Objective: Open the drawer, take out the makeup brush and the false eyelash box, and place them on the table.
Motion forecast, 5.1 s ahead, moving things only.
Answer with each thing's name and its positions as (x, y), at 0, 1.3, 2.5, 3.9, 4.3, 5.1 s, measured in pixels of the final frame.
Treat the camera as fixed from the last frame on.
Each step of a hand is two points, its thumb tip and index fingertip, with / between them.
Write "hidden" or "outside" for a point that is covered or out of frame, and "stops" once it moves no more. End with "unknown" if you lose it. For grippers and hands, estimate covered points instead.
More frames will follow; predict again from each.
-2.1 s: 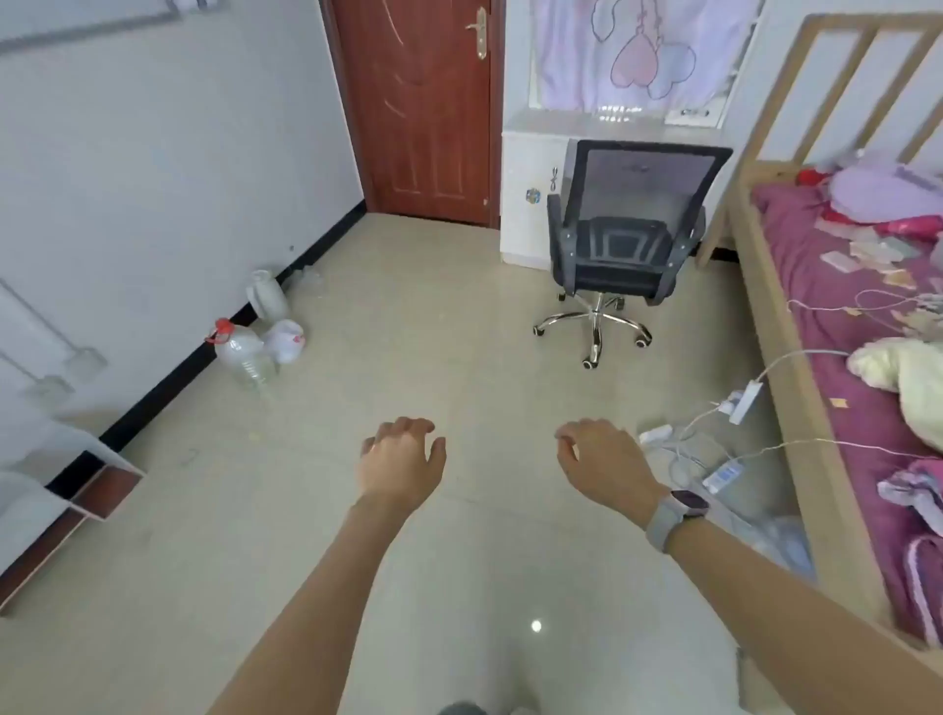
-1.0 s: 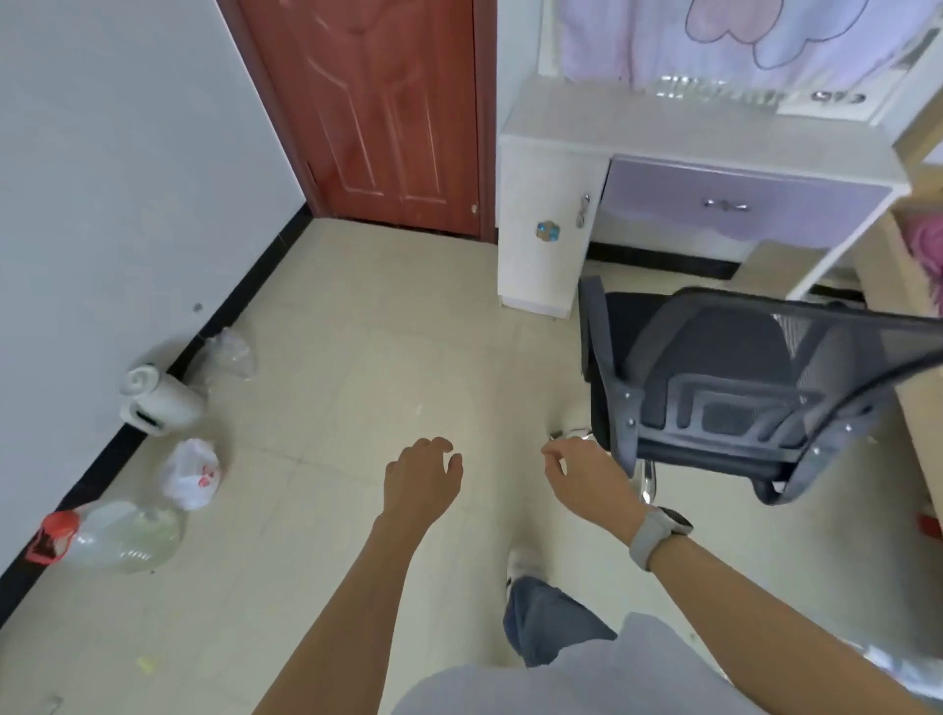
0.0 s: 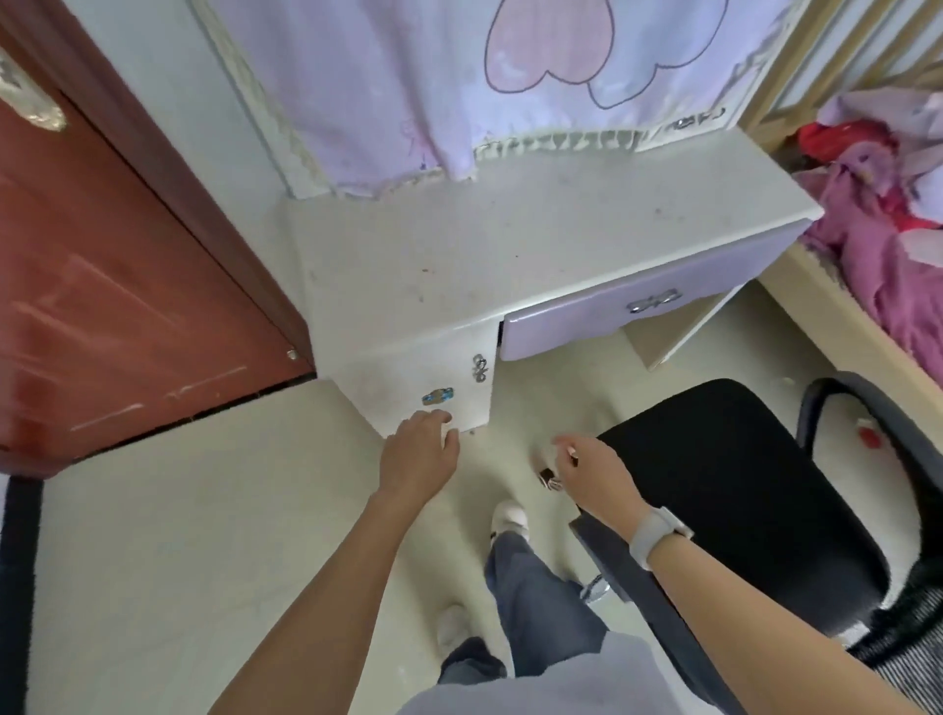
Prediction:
lilac-fronted drawer: (653, 299) (697, 284) (675, 311) (672, 321) stops
yellow brush and black pen bunch: hidden hidden (610, 307) (606, 362) (605, 343) (491, 226)
yellow brush and maroon tube bunch: hidden hidden hidden hidden (668, 303) (566, 202)
left hand: (453, 422)/(449, 408) (602, 297)/(608, 289) (635, 339)/(635, 337) (581, 376)/(583, 364) (601, 341)/(598, 338) (505, 206)/(506, 203)
right hand: (566, 446)/(553, 444) (643, 315)/(641, 310) (674, 332)/(667, 328) (647, 336)/(636, 331) (645, 334)/(636, 321) (562, 181)/(563, 190)

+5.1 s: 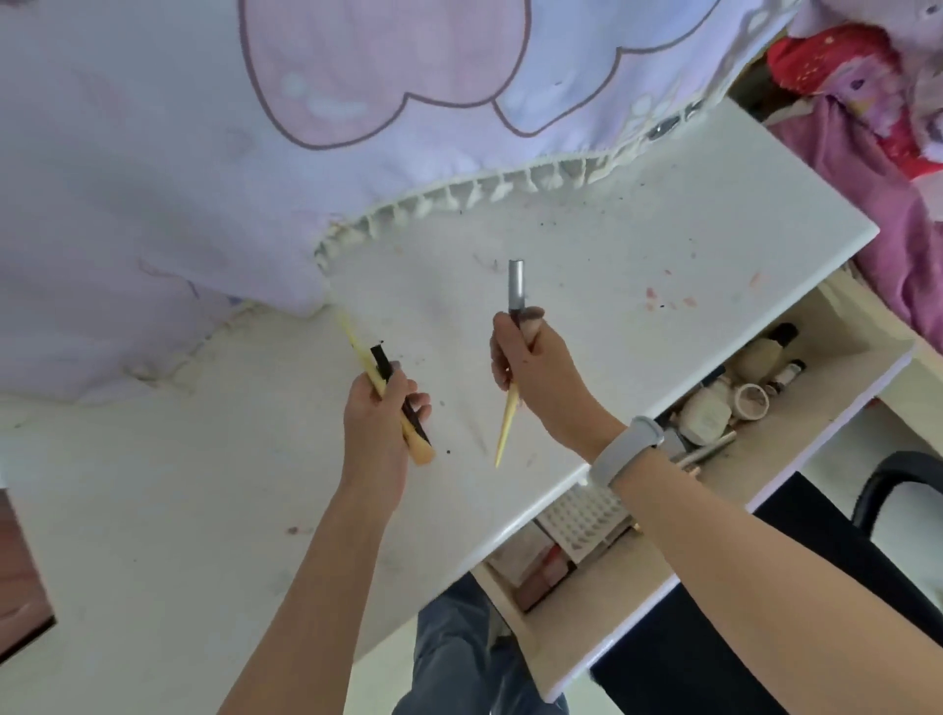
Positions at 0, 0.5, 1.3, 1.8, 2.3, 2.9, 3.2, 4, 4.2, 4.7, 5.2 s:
yellow brush and black pen bunch: (390, 391) (353, 334) (381, 342) (389, 347) (388, 331) (391, 342) stops
yellow brush and maroon tube bunch: (514, 354) (448, 313) (406, 322) (400, 332) (413, 336) stops
clear false eyelash box: (585, 516) (585, 516) (585, 516) (585, 516) (585, 516) (585, 516) (607, 487) (676, 486) (668, 358) (657, 238) (657, 219)
gold mascara tube: (650, 512) (650, 512) (650, 512) (650, 512) (650, 512) (650, 512) (651, 520) (703, 418) (741, 356) (663, 274) (581, 284)
left hand: (406, 372)/(406, 370) (362, 344)/(371, 337) (374, 334)/(354, 335) (381, 345)/(357, 311) (418, 373)/(406, 344) (571, 580)/(562, 515) (579, 544)/(563, 484) (637, 451)/(646, 428) (624, 347)/(630, 328) (576, 301)/(568, 268) (539, 335)/(542, 320)
right hand: (497, 318)/(505, 339) (432, 313)/(437, 329) (428, 324)/(414, 296) (433, 367)/(420, 347) (506, 390)/(487, 366) (662, 499)/(646, 483) (662, 510)/(649, 488) (719, 428)/(704, 414) (723, 370)/(728, 342) (657, 290)/(670, 256) (601, 296)/(594, 262)

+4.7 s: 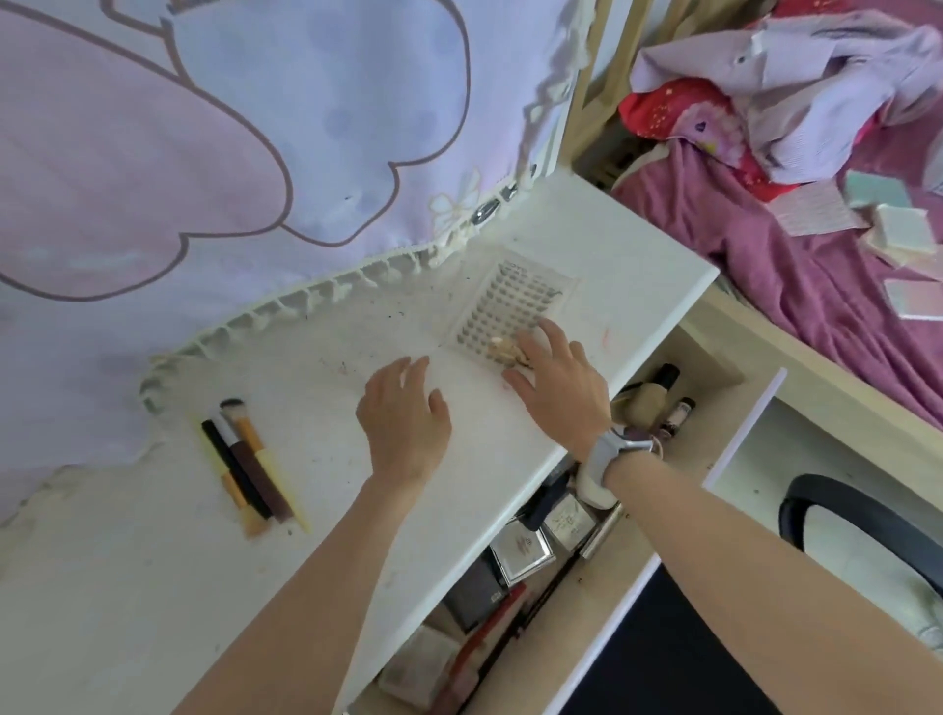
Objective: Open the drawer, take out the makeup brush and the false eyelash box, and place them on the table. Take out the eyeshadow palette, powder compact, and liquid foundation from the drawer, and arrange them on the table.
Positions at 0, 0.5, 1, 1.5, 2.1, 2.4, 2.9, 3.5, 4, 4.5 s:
clear false eyelash box: (510, 310) (511, 288) stops
gold mascara tube: (510, 351) (431, 373) (269, 438) (277, 448) stops
clear eyeshadow palette: (420, 666) (420, 666) (420, 666) hidden hidden hidden hidden (440, 691) (422, 704) (212, 642)
pink lip gloss tube: (451, 700) (451, 700) (451, 700) (451, 700) hidden hidden hidden (457, 705) outside (193, 650)
red pencil and black brush bunch: (491, 634) (491, 634) (491, 634) (491, 634) (491, 634) (488, 657) (499, 668) (500, 683) (499, 660) (363, 500)
left hand: (430, 390)/(421, 356) (390, 436)/(397, 417) (257, 562)/(226, 530) (356, 615)/(358, 574) outside/(420, 643) (480, 703)/(445, 626) (479, 688)/(469, 654) (466, 710)/(467, 663) (425, 699)/(425, 674) (161, 626)/(178, 595)
right hand: (507, 367)/(518, 330) (452, 382)/(443, 347) (273, 449)/(276, 425) (485, 535)/(468, 527) (508, 626)/(478, 608) (511, 636)/(478, 620) (518, 640)/(507, 632) (523, 646)/(518, 627) (530, 654)/(535, 662) (389, 540)/(376, 538)

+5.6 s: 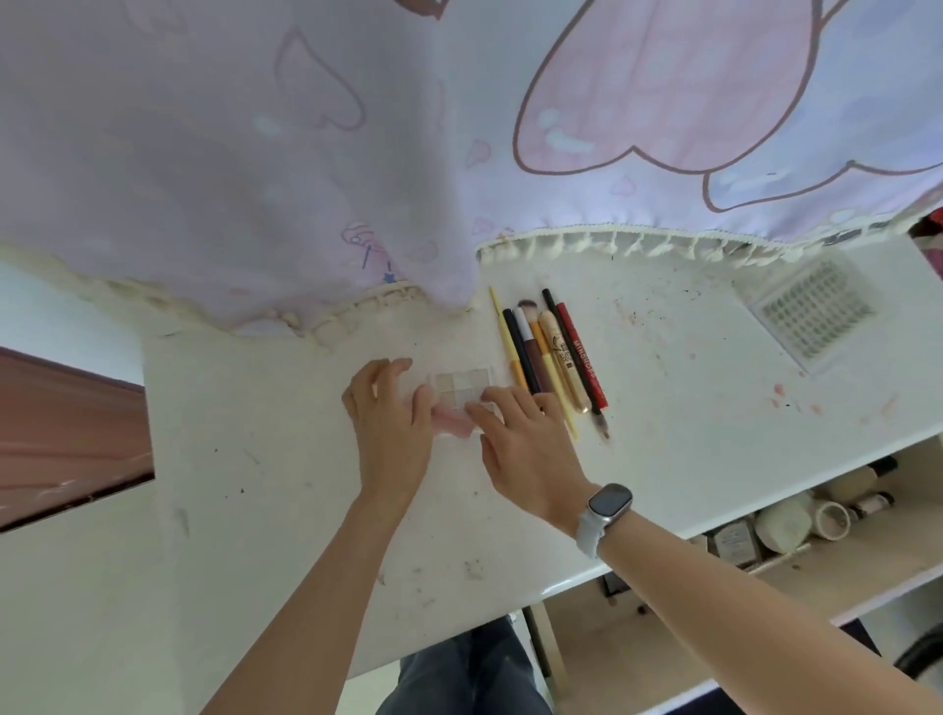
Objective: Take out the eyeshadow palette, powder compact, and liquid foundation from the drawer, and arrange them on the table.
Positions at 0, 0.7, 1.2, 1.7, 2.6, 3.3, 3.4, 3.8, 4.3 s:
clear eyeshadow palette: (463, 392) (420, 368) (391, 347) stops
pink lip gloss tube: (446, 419) (368, 392) (309, 372) stops
black square compact: (628, 562) (628, 562) (628, 562) (628, 562) (617, 606) (645, 606) (654, 609) (662, 555) (456, 397)
silver pen and black pencil bunch: (769, 569) (769, 569) (769, 569) (769, 569) (748, 569) (711, 570) (709, 573) (762, 525) (616, 342)
left hand: (418, 389)/(411, 362) (358, 419)/(333, 387) (347, 403)/(306, 355) (667, 637)/(677, 619) (590, 624)/(606, 599) (650, 603)/(658, 578) (661, 606)/(670, 582) (656, 528)/(665, 513) (435, 393)/(420, 365)
right hand: (493, 439)/(476, 411) (456, 422)/(428, 377) (433, 406)/(414, 375) (723, 617)/(701, 591) (705, 599)/(686, 595) (741, 571)/(720, 553) (740, 573)/(715, 554) (757, 517)/(740, 497) (619, 350)/(609, 317)

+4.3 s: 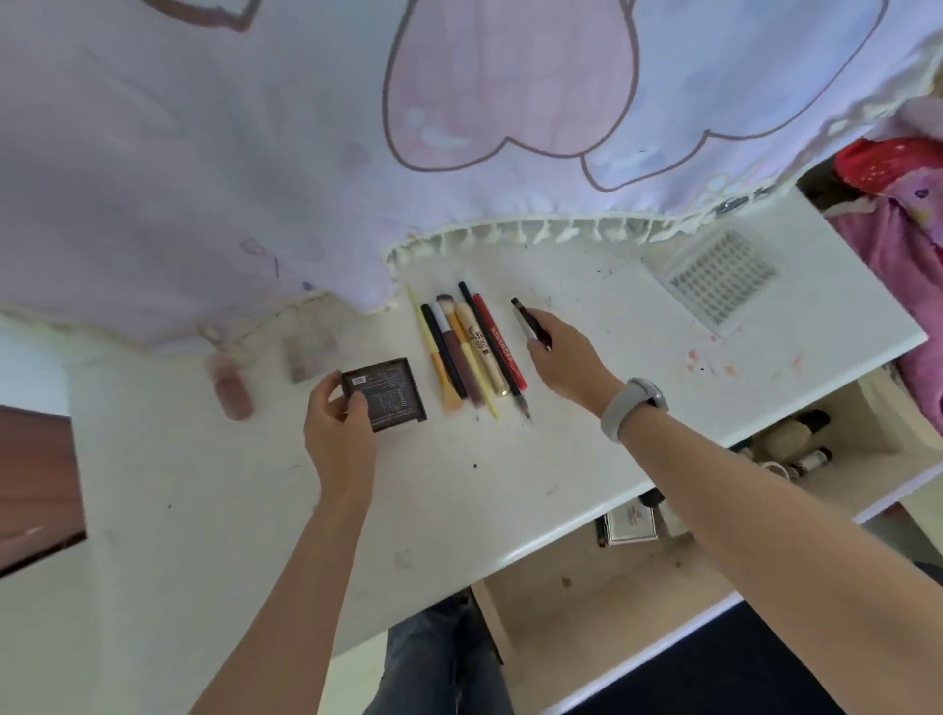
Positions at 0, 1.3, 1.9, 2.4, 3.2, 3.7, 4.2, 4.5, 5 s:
black square compact: (383, 395) (347, 406) (338, 410) stops
silver pen and black pencil bunch: (533, 326) (504, 324) (515, 342) stops
silver square powder compact: (631, 522) (631, 522) (631, 522) (631, 522) (628, 547) (654, 585) (427, 512) (309, 524) (282, 502)
clear pink compact with white label: hidden hidden hidden hidden (646, 530) (689, 517) (546, 456) (414, 482) (372, 477)
left hand: (354, 391)/(340, 366) (354, 438)/(346, 409) (581, 534)/(591, 506) (591, 565)/(616, 513) (610, 566)/(619, 512) (641, 561)/(661, 548) (404, 485)/(409, 469) (277, 502)/(273, 487) (303, 529)/(272, 464)
right hand: (533, 332)/(523, 303) (518, 360)/(512, 328) (684, 475)/(668, 455) (683, 526)/(693, 499) (663, 526)/(674, 504) (713, 499)/(699, 481) (571, 444)/(564, 417) (430, 468)/(432, 436) (387, 473)/(389, 438)

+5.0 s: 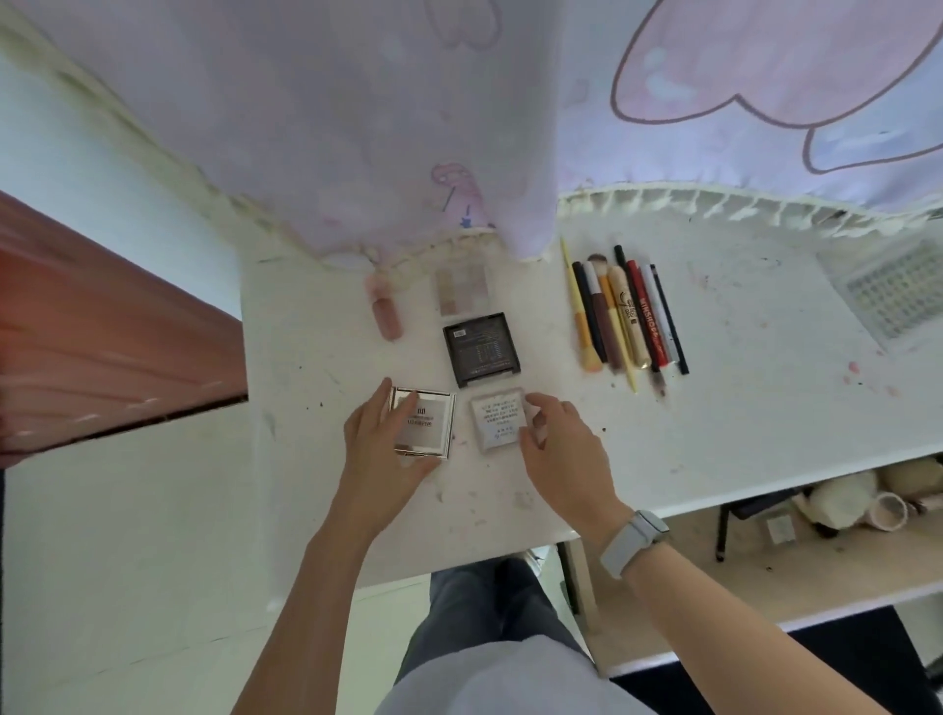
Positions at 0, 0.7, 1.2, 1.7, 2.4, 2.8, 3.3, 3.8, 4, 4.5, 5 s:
silver square powder compact: (420, 423) (411, 398) (410, 399) (410, 399) (410, 399) (410, 399) (410, 399) (410, 399) (410, 399) hidden hidden
clear pink compact with white label: (501, 419) (477, 412) (466, 413) (466, 413) (466, 413) (466, 413) (466, 413) (466, 413) (466, 413) hidden hidden
dark brown eyebrow pencil: (722, 534) (722, 534) (722, 534) (722, 534) (739, 549) (742, 427) (559, 334) (570, 318) (566, 337) (566, 337) hidden
navy blue cosmetic tube: (763, 503) (763, 503) (763, 503) (749, 500) (770, 506) (866, 440) (695, 311) (679, 312) stops
left hand: (434, 452)/(412, 387) (430, 438)/(405, 392) (683, 551)/(687, 536) (716, 552)/(750, 534) (723, 557)/(723, 553) (725, 429)/(732, 407) (564, 312)/(548, 298) (588, 325)/(584, 302) (699, 405)/(710, 378) (803, 538)/(827, 510) (781, 515)/(803, 496)
right hand: (523, 419)/(526, 386) (509, 436)/(505, 399) (748, 566)/(733, 540) (784, 519)/(764, 486) (797, 516)/(778, 501) (849, 436)/(843, 431) (695, 316)/(692, 303) (714, 318)/(708, 290) (809, 404)/(799, 375) (876, 505)/(897, 497) (820, 517)/(863, 486)

